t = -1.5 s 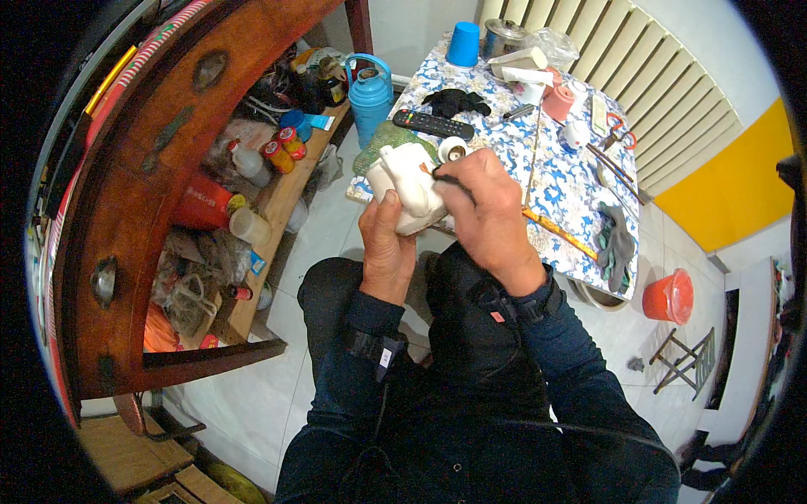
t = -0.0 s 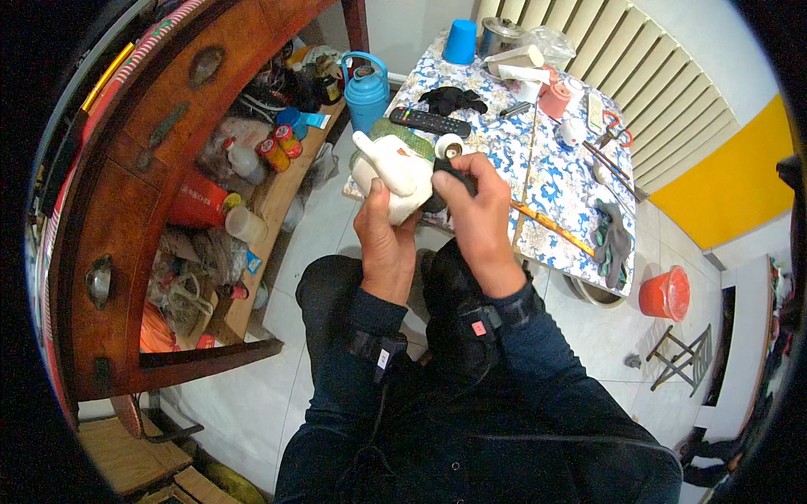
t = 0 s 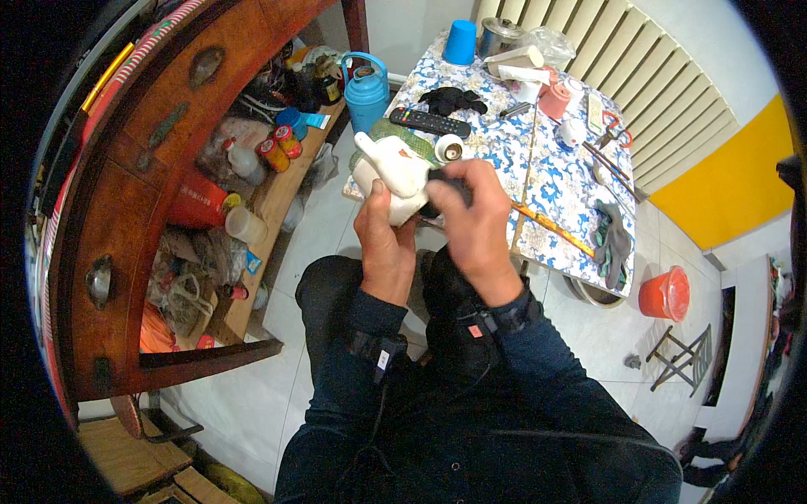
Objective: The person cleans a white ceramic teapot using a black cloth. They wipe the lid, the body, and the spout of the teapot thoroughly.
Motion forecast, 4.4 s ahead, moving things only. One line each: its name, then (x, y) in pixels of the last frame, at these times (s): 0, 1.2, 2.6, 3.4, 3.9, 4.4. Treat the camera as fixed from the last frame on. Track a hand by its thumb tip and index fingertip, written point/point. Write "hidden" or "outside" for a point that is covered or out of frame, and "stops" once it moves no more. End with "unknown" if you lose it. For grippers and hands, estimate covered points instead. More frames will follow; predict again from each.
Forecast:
black cloth: (445, 192) (433, 204) (450, 199) (427, 196) (420, 187) (419, 191)
left hand: (370, 181)/(391, 162) (350, 189)/(379, 160) (410, 212)/(393, 173) (398, 216)/(380, 170) (407, 221)/(383, 173) (386, 207)/(372, 172)
right hand: (434, 187)/(448, 174) (426, 198)/(438, 177) (441, 192)/(441, 180) (409, 204)/(428, 168) (403, 197)/(427, 155) (403, 193)/(425, 166)

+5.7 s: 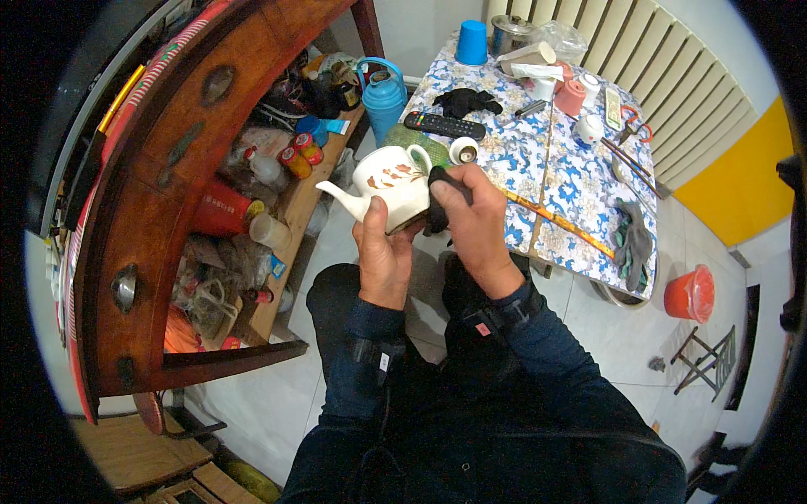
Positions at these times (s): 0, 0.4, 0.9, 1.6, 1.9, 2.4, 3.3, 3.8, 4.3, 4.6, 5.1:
white ceramic teapot: (391, 186) (389, 185) (387, 187) (384, 190) (384, 194) (411, 208) (397, 207) (385, 205) stops
black cloth: (443, 195) (414, 209) (438, 208) (413, 214) (428, 214) (445, 167) (458, 180) (420, 193) (390, 200) (387, 213) (439, 188)
left hand: (369, 197)/(387, 174) (377, 196)/(388, 180) (358, 202)/(372, 172) (364, 207)/(372, 174) (366, 209)/(372, 176) (385, 219)/(392, 182) (356, 224)/(383, 178) (346, 219)/(367, 174) (357, 216)/(368, 178) (349, 213)/(365, 180) (342, 219)/(369, 179)
right hand: (432, 193)/(440, 180) (408, 211)/(418, 203) (434, 185)/(436, 190) (415, 212)/(426, 204) (421, 214)/(432, 206) (437, 170)/(447, 165) (450, 179)/(462, 171) (437, 218)/(428, 204) (410, 215)/(406, 205) (413, 219)/(403, 210) (456, 206)/(449, 192)

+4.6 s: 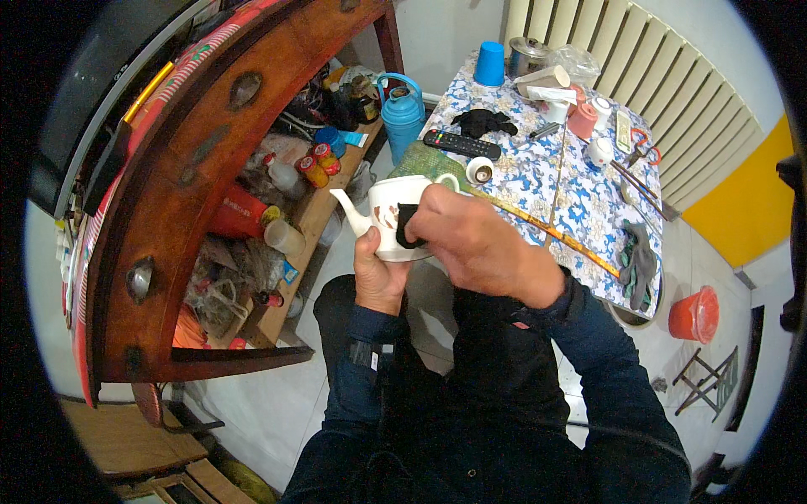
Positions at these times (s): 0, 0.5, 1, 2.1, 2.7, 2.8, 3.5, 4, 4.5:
white ceramic teapot: (400, 218) (405, 218) (391, 221) (383, 227) (419, 215) (422, 212) (407, 218) (426, 226) (432, 228)
black cloth: (407, 226) (456, 205) (440, 219) (467, 236) (485, 213) (483, 213) (449, 210) (455, 187) (467, 195)
left hand: (369, 224)/(384, 193) (362, 229)/(388, 193) (347, 233)/(368, 188) (323, 238)/(381, 184) (367, 223)/(407, 185) (368, 231)/(412, 188) (381, 234)/(393, 192) (427, 251)/(420, 200) (436, 255)/(422, 201)
right hand: (431, 233)/(423, 224) (471, 222)/(466, 209) (453, 244)/(446, 232) (453, 240)/(450, 219) (468, 204)/(465, 210) (468, 199)/(465, 205) (450, 234)/(445, 219) (449, 226)/(448, 208) (472, 226)/(466, 209)

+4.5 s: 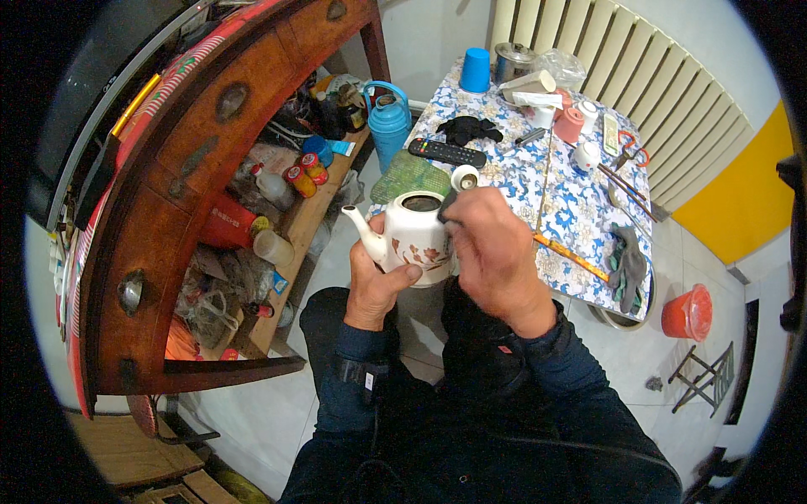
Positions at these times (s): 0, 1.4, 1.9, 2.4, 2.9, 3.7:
white ceramic teapot: (417, 238) (384, 260) (370, 241) (378, 227) (395, 229) (397, 235)
black cloth: (448, 207) (475, 233) (505, 234) (541, 193) (555, 201) (555, 201)
white teapot lid: (465, 179) (465, 179) (465, 179) (465, 179) (472, 149) (488, 218)
left hand: (421, 265)/(407, 211) (340, 284)/(378, 215) (333, 266)/(355, 209) (350, 246)/(359, 205) (387, 254)/(380, 204) (391, 269)/(378, 203)
right hand: (457, 236)/(449, 219) (445, 243)/(431, 225) (516, 229)/(513, 221) (537, 199)/(545, 186) (456, 182)/(475, 167) (506, 204)/(480, 190)

